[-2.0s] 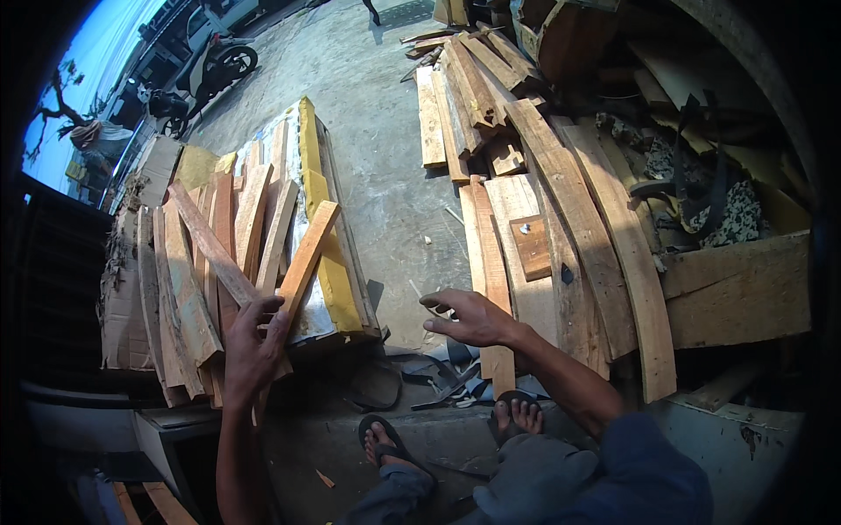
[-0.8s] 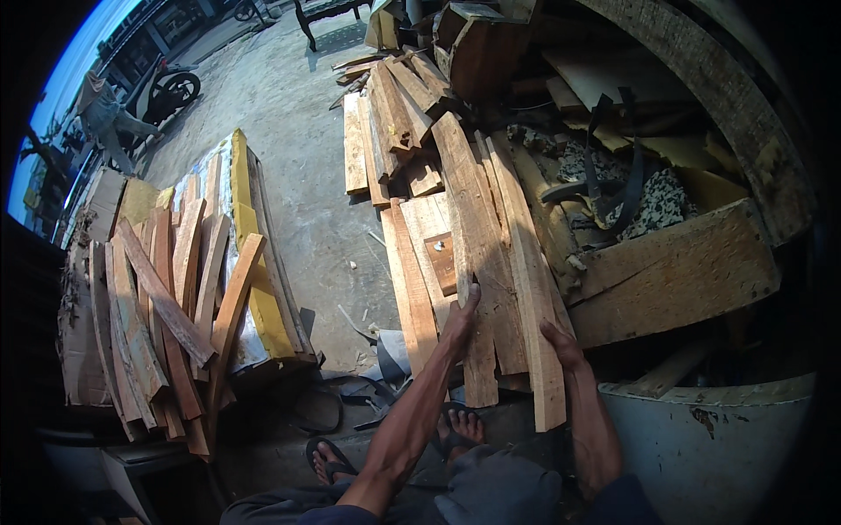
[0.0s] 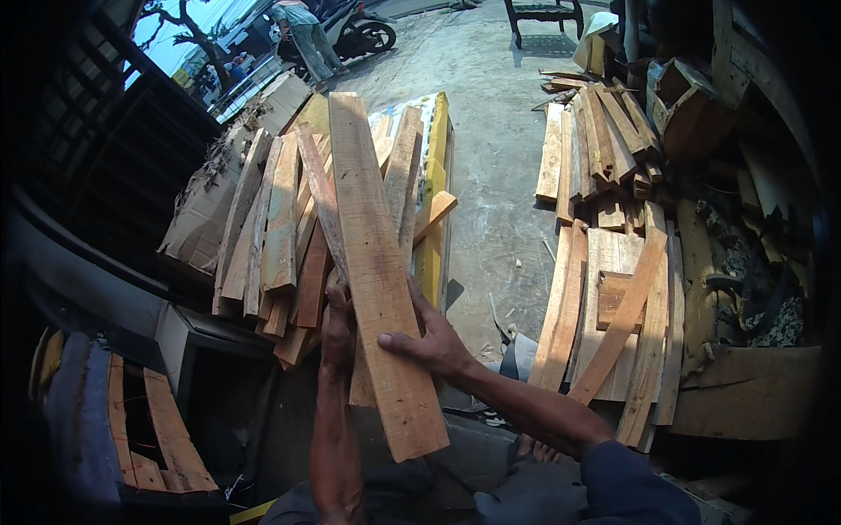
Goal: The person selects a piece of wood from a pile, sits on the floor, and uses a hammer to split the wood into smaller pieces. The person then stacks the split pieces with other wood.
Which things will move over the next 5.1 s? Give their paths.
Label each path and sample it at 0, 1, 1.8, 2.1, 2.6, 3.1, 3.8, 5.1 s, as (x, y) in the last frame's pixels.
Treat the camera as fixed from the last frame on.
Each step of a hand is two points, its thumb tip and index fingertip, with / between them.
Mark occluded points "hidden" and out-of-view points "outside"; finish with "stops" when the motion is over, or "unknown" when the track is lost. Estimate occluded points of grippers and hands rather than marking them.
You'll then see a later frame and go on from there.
wooden panel with dark brown cleat: (611, 302) (611, 302) (628, 312) (616, 298) (492, 314) (499, 311) (497, 304) hidden
bundle of long wooden planks: (378, 262) (373, 200) stops
reddish-brown flat plank: (623, 319) (621, 314) (473, 358) stops
light tan flat plank: (647, 344) (629, 322) (482, 301) stops
narrow white wood strip: hidden hidden hidden (648, 325) (537, 289) stops
left hand: (345, 281)/(382, 271) (585, 355)/(569, 353) (581, 362)/(568, 373) (554, 326)/(544, 344) (420, 342)/(387, 338) (448, 359)/(413, 355) (468, 374)/(444, 356) unknown
right hand: (391, 334)/(409, 273) (592, 372)/(624, 352) (648, 409)/(677, 397) (628, 399)/(644, 387) (581, 387)/(588, 386) (626, 394)/(612, 389) (642, 368)/(627, 360) unknown

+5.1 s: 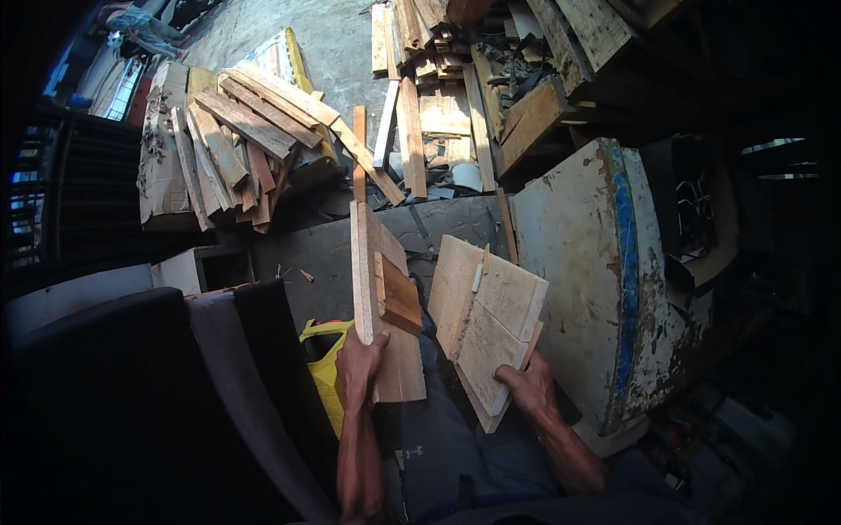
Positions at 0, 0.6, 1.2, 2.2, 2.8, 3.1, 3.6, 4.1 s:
wooden panel with dark brown cleat: (389, 299) (423, 361) (428, 378) (424, 346) (414, 333) (390, 366) (375, 422) (437, 335)
wooden panel with pale cleat: (484, 322) (486, 429) (455, 420) (458, 413) (468, 400) (465, 389) (457, 396) hidden
left hand: (387, 337)/(366, 335) (435, 448)/(409, 445) (445, 454)/(430, 454) (458, 445)/(441, 440) (457, 439)/(439, 437) (419, 452)/(409, 447) (426, 490)/(412, 488) (425, 429)/(410, 421)
right hand: (499, 372)/(510, 349) (499, 450)/(511, 422) (481, 444)/(486, 423) (492, 444)/(476, 418) (491, 424)/(487, 403) (499, 406)/(494, 387) (488, 415)/(490, 407) (507, 393)/(510, 383)

